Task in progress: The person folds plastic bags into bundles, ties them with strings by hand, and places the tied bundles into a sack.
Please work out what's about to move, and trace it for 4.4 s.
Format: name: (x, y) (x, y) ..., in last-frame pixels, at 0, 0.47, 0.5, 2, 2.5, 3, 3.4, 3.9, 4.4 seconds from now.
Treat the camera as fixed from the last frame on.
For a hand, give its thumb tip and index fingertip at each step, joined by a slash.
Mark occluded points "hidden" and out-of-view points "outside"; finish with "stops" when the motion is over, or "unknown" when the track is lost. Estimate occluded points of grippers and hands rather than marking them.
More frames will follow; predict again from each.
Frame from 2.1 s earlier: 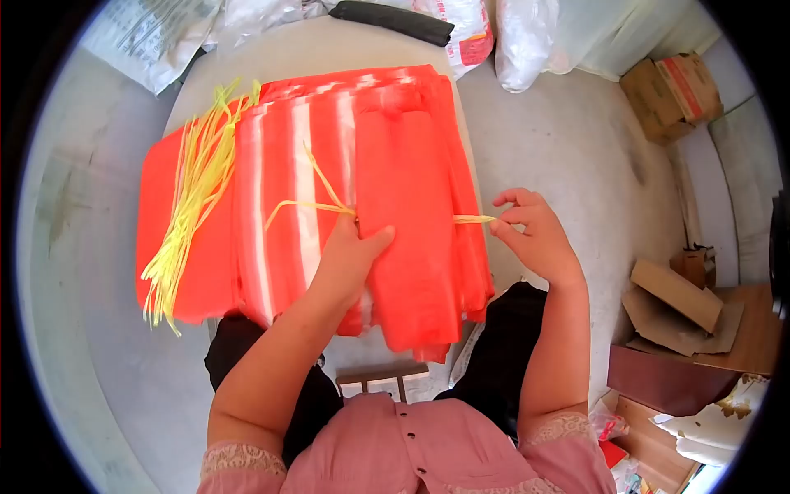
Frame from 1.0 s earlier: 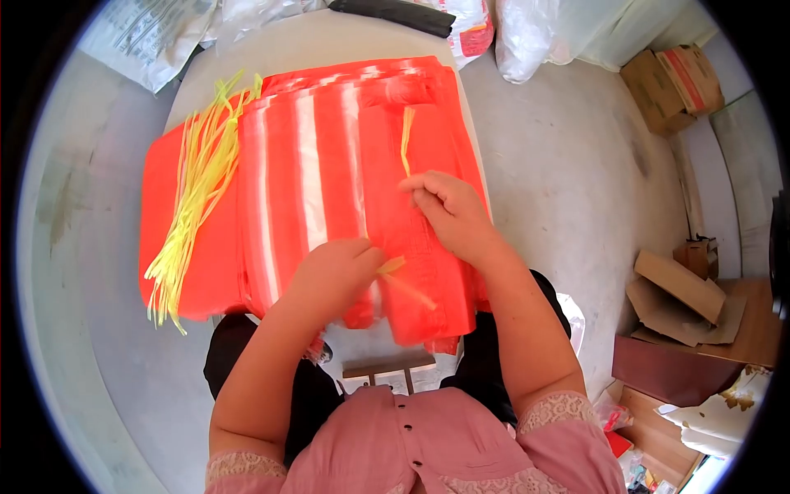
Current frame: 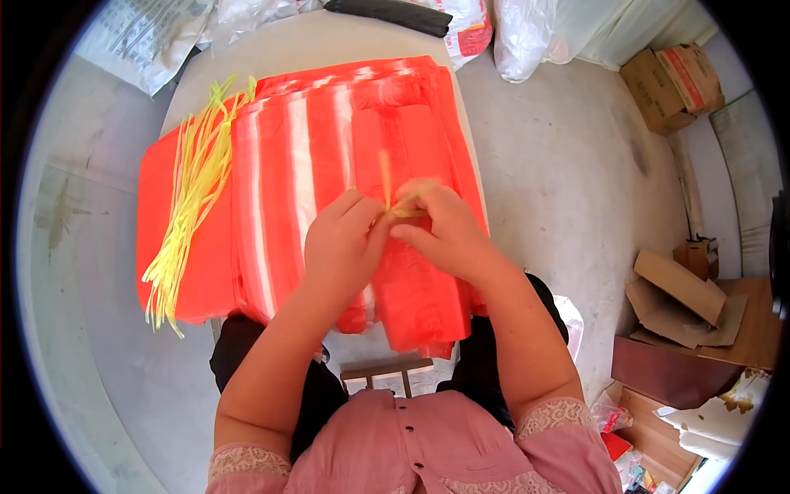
yellow tying string: (396, 211) (408, 218) (409, 219) (403, 212) (392, 220) (410, 224) (415, 210) (404, 207) (405, 214)
left hand: (382, 222)/(379, 213) (396, 223)/(392, 219) (397, 223)/(392, 218) (374, 219)/(355, 228) (370, 222)/(357, 231) (400, 239)/(409, 233) (399, 227)/(397, 214) (393, 211)/(391, 210) (397, 221)/(394, 214)
right hand: (399, 222)/(398, 210) (420, 220)/(419, 214) (418, 220)/(419, 215) (438, 207)/(447, 205) (407, 206)/(417, 208) (402, 220)/(408, 216) (407, 216)/(407, 214) (409, 217)/(406, 202) (415, 214)/(405, 202)

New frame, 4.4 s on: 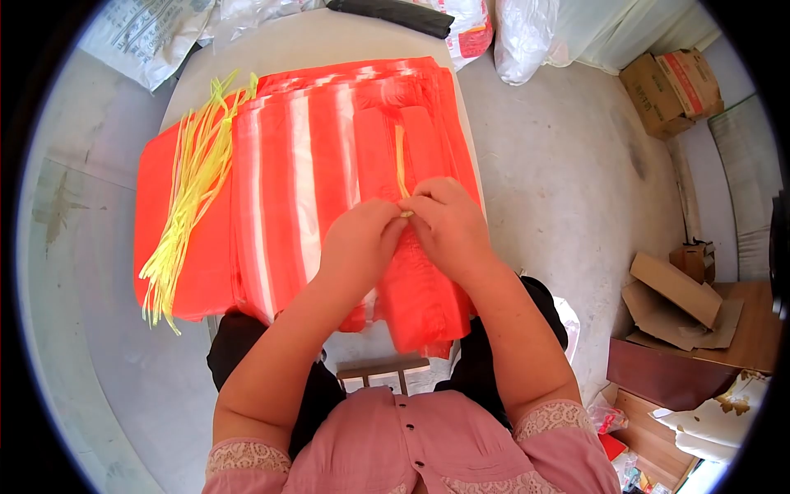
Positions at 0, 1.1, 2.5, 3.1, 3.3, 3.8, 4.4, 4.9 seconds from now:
folded red plastic bag bundle: (407, 228) (407, 231) (362, 255) (280, 202) (147, 213) (172, 257) stops
yellow tying string: (406, 214) (408, 219) (351, 241) (279, 200) (141, 201) (162, 242) (156, 245) (156, 245)
left hand: (398, 220)/(395, 213) (381, 212)/(371, 216) (316, 257)/(343, 254) (239, 271)/(227, 217) (143, 261)/(133, 233) (157, 278)/(150, 271) (299, 270)/(297, 222) (283, 235)/(264, 192)
right hand: (416, 213)/(406, 201) (430, 233)/(427, 228) (368, 228)/(391, 168) (367, 233)/(375, 140) (371, 222)/(369, 145) (397, 201)/(391, 149) (397, 240)/(386, 197) (396, 227)/(393, 184)

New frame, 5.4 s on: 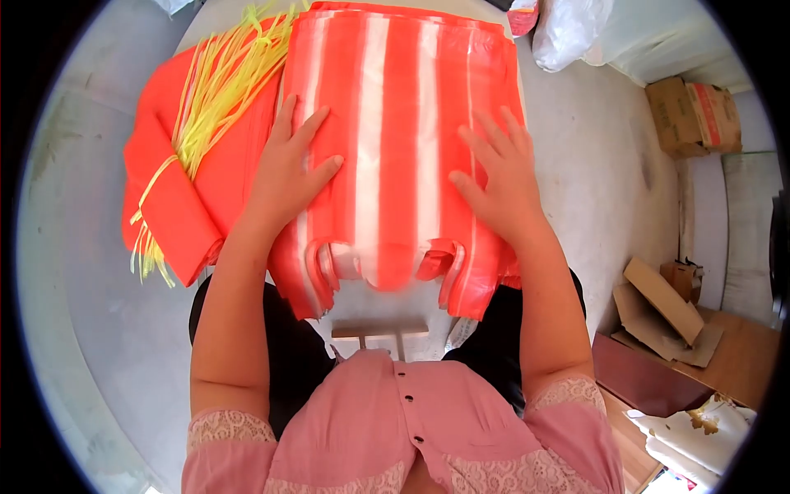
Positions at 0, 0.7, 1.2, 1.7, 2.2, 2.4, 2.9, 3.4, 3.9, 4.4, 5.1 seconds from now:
bunch of red and white striped plastic bags: (397, 136) (395, 137) (394, 135) (385, 123) (384, 126) (383, 124) (377, 137) (379, 135) (385, 129) (386, 124) (384, 130)
left hand: (335, 160)/(324, 110) (362, 222)/(365, 183) (345, 187)/(349, 191) (228, 164)/(259, 152) (228, 187)/(257, 174) (239, 190)/(267, 176) (258, 239)/(295, 239) (278, 214)/(317, 230) (318, 232)/(312, 199) (361, 242)/(377, 223) (356, 251)/(382, 228)
right hand: (459, 180)/(455, 138) (417, 236)/(416, 228) (390, 225)/(391, 213) (413, 187)/(402, 173) (418, 184)/(407, 174) (418, 183)/(406, 171) (402, 230)/(390, 222) (341, 287)/(319, 286) (392, 216)/(382, 187) (401, 215)/(388, 201) (410, 259)/(394, 250)

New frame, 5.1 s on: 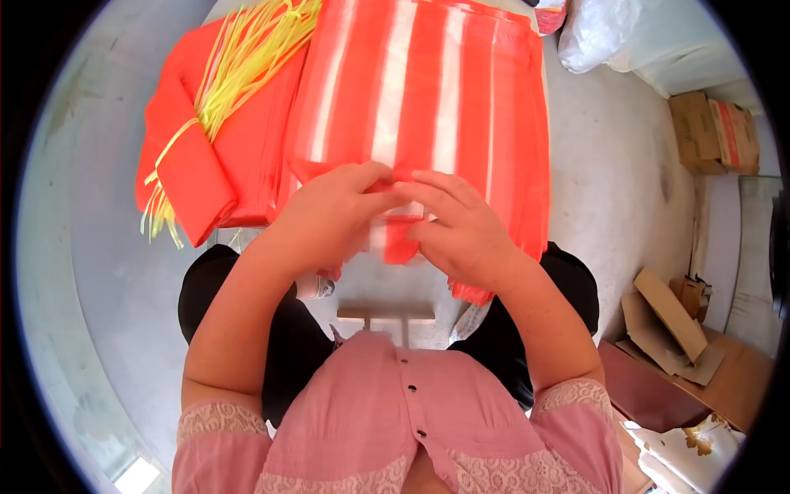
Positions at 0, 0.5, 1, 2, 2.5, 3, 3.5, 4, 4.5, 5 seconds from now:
bunch of red and white striped plastic bags: (407, 105) (420, 114) (434, 124) (424, 134) (406, 111) (406, 111) (406, 110) (406, 115) (407, 113) (406, 105)
left hand: (371, 217)/(399, 195) (366, 212)/(391, 193) (383, 185)/(387, 189) (369, 230)/(403, 212) (367, 238)/(395, 219) (368, 235)/(371, 230) (394, 210)/(394, 201) (397, 188)/(390, 183) (359, 213)/(376, 184) (331, 200)/(334, 180)
right hand: (425, 230)/(409, 218) (508, 160)/(502, 141) (543, 187)/(545, 163) (509, 287)/(527, 241) (440, 176)/(428, 150) (416, 191)/(415, 165) (414, 184)/(410, 160) (414, 235)/(403, 220) (431, 216)/(408, 191) (441, 194)/(430, 181)

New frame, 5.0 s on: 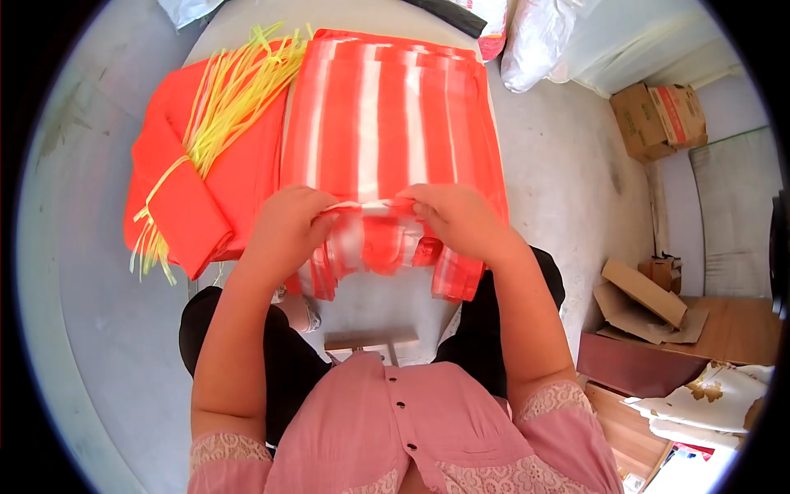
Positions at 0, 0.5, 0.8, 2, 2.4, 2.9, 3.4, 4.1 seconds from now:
bunch of red and white striped plastic bags: (385, 136) (381, 148) (384, 152) (391, 160) (398, 183) stops
left hand: (328, 220)/(329, 202) (311, 188)/(301, 190) (312, 184)/(300, 188) (296, 208)/(307, 181) (298, 198)/(299, 195) (301, 176)/(300, 179) (300, 169)/(290, 159) (307, 169)/(299, 155)
right hand: (420, 205)/(409, 196) (419, 170)/(416, 158) (461, 199)/(465, 172) (481, 211)/(469, 184) (494, 204)/(487, 194) (480, 195)/(471, 179) (480, 198)/(473, 176) (479, 211)/(480, 188)

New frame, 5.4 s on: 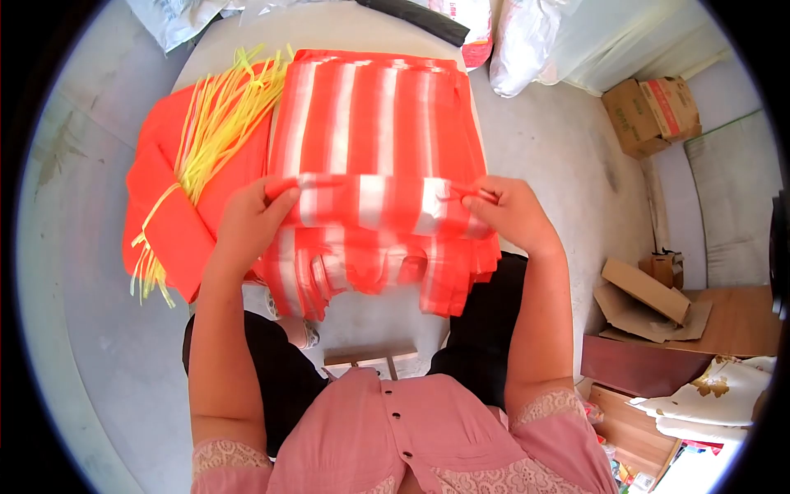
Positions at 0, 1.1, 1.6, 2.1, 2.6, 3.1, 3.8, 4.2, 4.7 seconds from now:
bunch of red and white striped plastic bags: (380, 204) (385, 186) (383, 209) (383, 200) (398, 199) (395, 193) (383, 187) stops
left hand: (293, 193)/(291, 186) (319, 201)/(333, 177) (337, 248)/(333, 207) (357, 241)/(371, 189) (345, 245)/(376, 206) (343, 243)/(377, 204) (336, 247)/(365, 211) stops
right hand: (472, 201)/(470, 203) (464, 202)/(449, 188) (410, 238)/(403, 221) (383, 233)/(381, 226) (478, 139)/(480, 117) (476, 277)/(484, 270) (469, 265)/(473, 260) (474, 258)/(475, 259) (472, 259)/(474, 260)

